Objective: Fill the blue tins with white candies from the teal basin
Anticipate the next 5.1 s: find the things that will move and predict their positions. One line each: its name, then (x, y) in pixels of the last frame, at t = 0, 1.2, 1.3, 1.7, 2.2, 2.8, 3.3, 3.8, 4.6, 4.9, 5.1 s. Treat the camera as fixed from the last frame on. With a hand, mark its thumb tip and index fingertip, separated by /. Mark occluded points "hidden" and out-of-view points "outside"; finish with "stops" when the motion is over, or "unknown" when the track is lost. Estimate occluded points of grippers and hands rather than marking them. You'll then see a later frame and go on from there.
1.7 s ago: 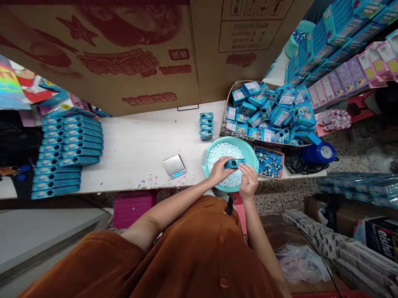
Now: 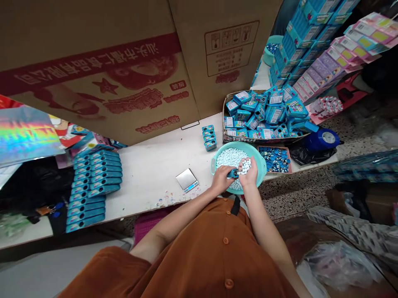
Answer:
blue candy tin: (233, 174) (238, 171) (237, 171) (236, 171) (236, 171) (230, 171) (225, 166) (226, 165) (237, 173) (239, 170) (240, 170)
left hand: (235, 177)/(237, 169) (242, 176)/(242, 166) (242, 176)/(242, 166) (240, 176)/(240, 166) (240, 175)/(240, 167) (233, 177)/(231, 168) (227, 170)/(223, 163) (228, 170)/(226, 163) (241, 177)/(242, 167) (243, 175)/(243, 164) (244, 174)/(243, 163)
right hand: (252, 156)/(248, 161) (254, 154)/(248, 162) (254, 155)/(247, 163) (252, 155)/(244, 163) (251, 155)/(243, 162) (256, 164)/(252, 165) (229, 173)/(234, 169) (246, 158)/(245, 164) (252, 156)/(247, 164) (256, 153)/(247, 162) (256, 151)/(248, 161)

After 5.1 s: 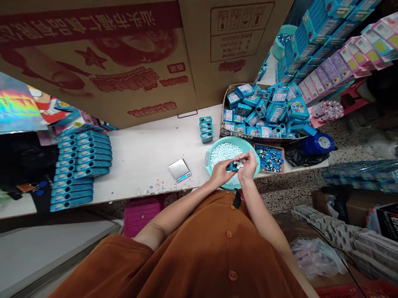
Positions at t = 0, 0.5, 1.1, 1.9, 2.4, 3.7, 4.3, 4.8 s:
blue candy tin: (233, 166) (233, 166) (218, 158) (198, 146) (201, 145) (207, 124) stops
blue candy tin: (240, 128) (240, 128) (240, 128) (240, 128) (240, 128) (240, 128) (240, 128) (241, 120)
row of blue candy tins: (206, 128) (206, 128) (206, 128) (206, 128) (206, 128) (203, 112) stops
left hand: (236, 171)/(237, 160) (235, 171)/(236, 160) (221, 163)/(217, 155) (201, 148)/(196, 148) (199, 147)/(206, 147) (209, 128)/(209, 117) (243, 126)/(248, 126) (242, 126)/(243, 128)
right hand: (252, 150)/(242, 159) (250, 150)/(240, 158) (278, 158)/(264, 161) (262, 156)/(254, 161) (259, 158)/(253, 163) (256, 157)/(250, 163) (240, 162)/(238, 162) (233, 154)/(236, 149)

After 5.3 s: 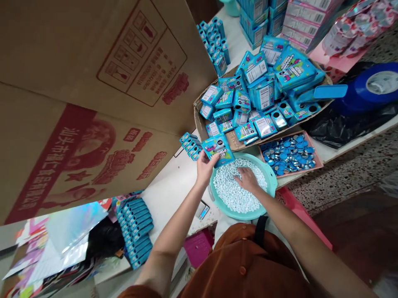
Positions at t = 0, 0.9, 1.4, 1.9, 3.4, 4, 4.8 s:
blue candy tin: (218, 150) (205, 194) (207, 204) (208, 209) (223, 207) stops
left hand: (217, 154)/(214, 149) (204, 196)/(198, 190) (207, 208)/(200, 199) (212, 216)/(205, 203) (228, 212)/(226, 199) stops
right hand: (235, 176)/(236, 170) (229, 181)/(232, 174) (227, 190)/(231, 184) (241, 184)/(241, 187) (240, 193)/(236, 196) (241, 194)/(236, 201) (238, 194)/(235, 196)

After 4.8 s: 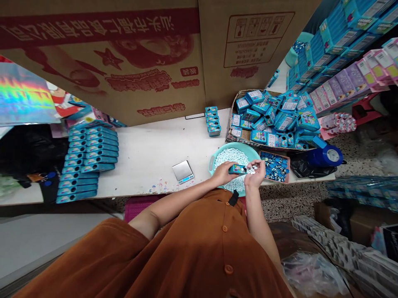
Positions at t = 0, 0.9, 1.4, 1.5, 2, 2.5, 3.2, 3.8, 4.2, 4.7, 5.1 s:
blue candy tin: (238, 170) (239, 169) (230, 167) (227, 166) (225, 168) (226, 168) (236, 173) stops
left hand: (239, 177)/(240, 166) (239, 175)/(240, 164) (231, 171)/(230, 162) (228, 171)/(227, 162) (227, 172)/(227, 165) (226, 173)/(228, 165) (235, 178)/(238, 170) (237, 178)/(241, 169) (238, 177)/(240, 168) (237, 176)/(241, 167) (238, 175)/(237, 166)
right hand: (264, 161)/(257, 163) (264, 161)/(253, 163) (259, 166)/(252, 167) (247, 169)/(244, 171) (225, 173)/(229, 170) (246, 165)/(244, 168) (268, 165)/(257, 167) (267, 165)/(257, 168) (266, 164)/(256, 167) (266, 163)/(254, 165) (270, 163)/(264, 165)

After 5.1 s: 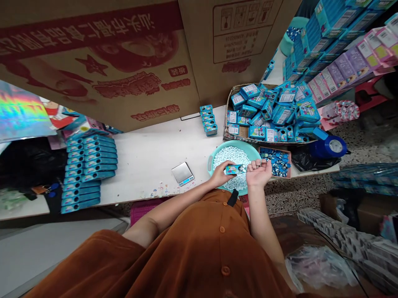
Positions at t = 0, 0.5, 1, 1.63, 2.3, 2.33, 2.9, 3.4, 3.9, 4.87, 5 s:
blue candy tin: (235, 170) (233, 166) (214, 153) (212, 135) stops
blue candy tin: (233, 129) (233, 129) (233, 129) (233, 129) (233, 129) (233, 129) (241, 126) (221, 156) (216, 165) (200, 185) (200, 186)
left hand: (236, 175)/(235, 165) (235, 172)/(234, 164) (216, 159)/(212, 151) (210, 139)/(210, 133) (253, 131)/(253, 125) (254, 132)/(253, 125) (259, 132)/(254, 123) (224, 160)/(226, 157) (213, 193)/(208, 175) (210, 181)/(203, 179) (209, 182)/(203, 180)
right hand: (269, 160)/(263, 163) (269, 167)/(263, 168) (247, 171)/(244, 171) (242, 176)/(240, 176) (241, 167)/(243, 163) (240, 167)/(243, 163) (231, 172)/(235, 166) (229, 183)/(232, 176) (233, 186)/(235, 178) (221, 158)/(221, 152) (222, 161)/(221, 157)

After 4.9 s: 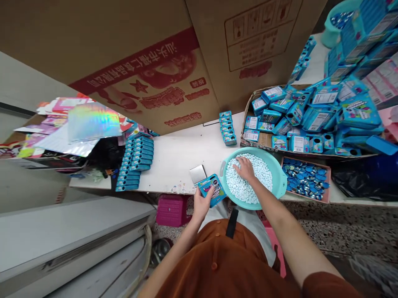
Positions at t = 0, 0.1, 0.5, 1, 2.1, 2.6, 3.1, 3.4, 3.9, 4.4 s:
blue candy tin: (211, 190) (212, 191) (216, 182) (225, 180) (253, 183) (257, 183) (256, 181) (257, 180) stops
left hand: (213, 187)/(209, 184) (213, 187)/(209, 185) (217, 180)/(214, 177) (227, 183)/(223, 175) (249, 188)/(251, 178) (251, 188)/(254, 178) (253, 188)/(253, 177) (254, 188)/(253, 176) (256, 189)/(256, 177) (255, 188)/(256, 178)
right hand: (234, 165)/(235, 159) (235, 168)/(235, 164) (237, 178)/(241, 176) (248, 171)/(244, 176) (279, 170)/(271, 175) (281, 170)/(273, 177) (280, 169)/(271, 175) (281, 169)/(271, 176) (280, 171)/(271, 178) (282, 166)/(272, 173)

